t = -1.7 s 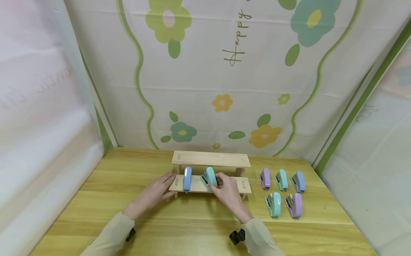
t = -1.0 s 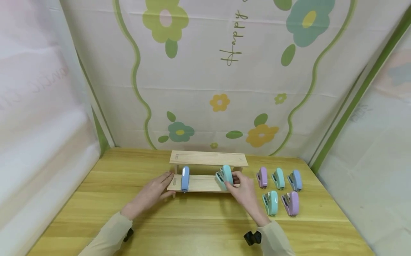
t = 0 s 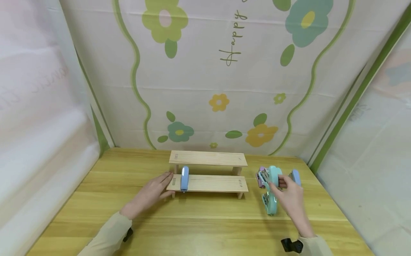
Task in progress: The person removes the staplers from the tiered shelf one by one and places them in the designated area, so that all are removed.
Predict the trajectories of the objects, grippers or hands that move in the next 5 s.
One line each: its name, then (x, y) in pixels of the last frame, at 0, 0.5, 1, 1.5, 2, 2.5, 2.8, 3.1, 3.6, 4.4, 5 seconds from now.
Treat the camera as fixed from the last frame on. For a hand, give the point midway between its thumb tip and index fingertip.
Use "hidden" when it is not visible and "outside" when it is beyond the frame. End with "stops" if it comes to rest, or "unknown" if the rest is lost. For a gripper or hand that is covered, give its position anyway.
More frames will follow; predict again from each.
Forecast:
mint green stapler: (272, 177) (291, 183) (303, 187) (310, 193) (312, 198) (310, 201) stops
right hand: (274, 182) (293, 188) (307, 193) (316, 198) (318, 204) (317, 207) (315, 207) (315, 207) (315, 209) (316, 207) (316, 193)

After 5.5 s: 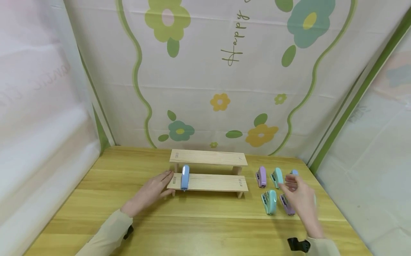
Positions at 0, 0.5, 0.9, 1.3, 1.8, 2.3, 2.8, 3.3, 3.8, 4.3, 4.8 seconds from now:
blue stapler: (185, 177) (185, 177) (185, 177) (185, 177) (185, 177) (186, 176) (187, 176) (187, 176) (192, 175) (209, 172) (233, 170)
right hand: (285, 182) (251, 179) (225, 181) (206, 183) (189, 182) (183, 182) (185, 181) (187, 180) (193, 179) (211, 176) (236, 173)

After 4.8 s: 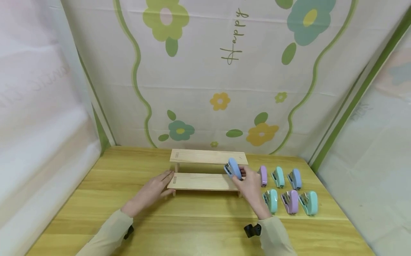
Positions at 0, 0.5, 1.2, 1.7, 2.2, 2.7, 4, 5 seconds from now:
blue stapler: (233, 169) (253, 171) (280, 174) (299, 179) (317, 183) (327, 188) (328, 198) (327, 201)
right hand: (236, 173) (257, 175) (286, 179) (304, 184) (323, 189) (334, 194) (337, 204) (336, 207)

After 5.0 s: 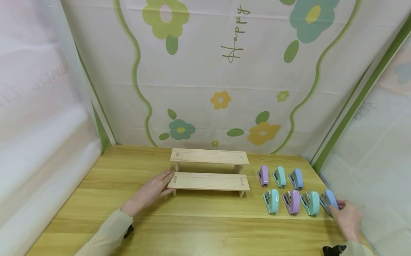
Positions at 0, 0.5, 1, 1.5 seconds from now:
right hand: (338, 207) (338, 210) (338, 210) (340, 195)

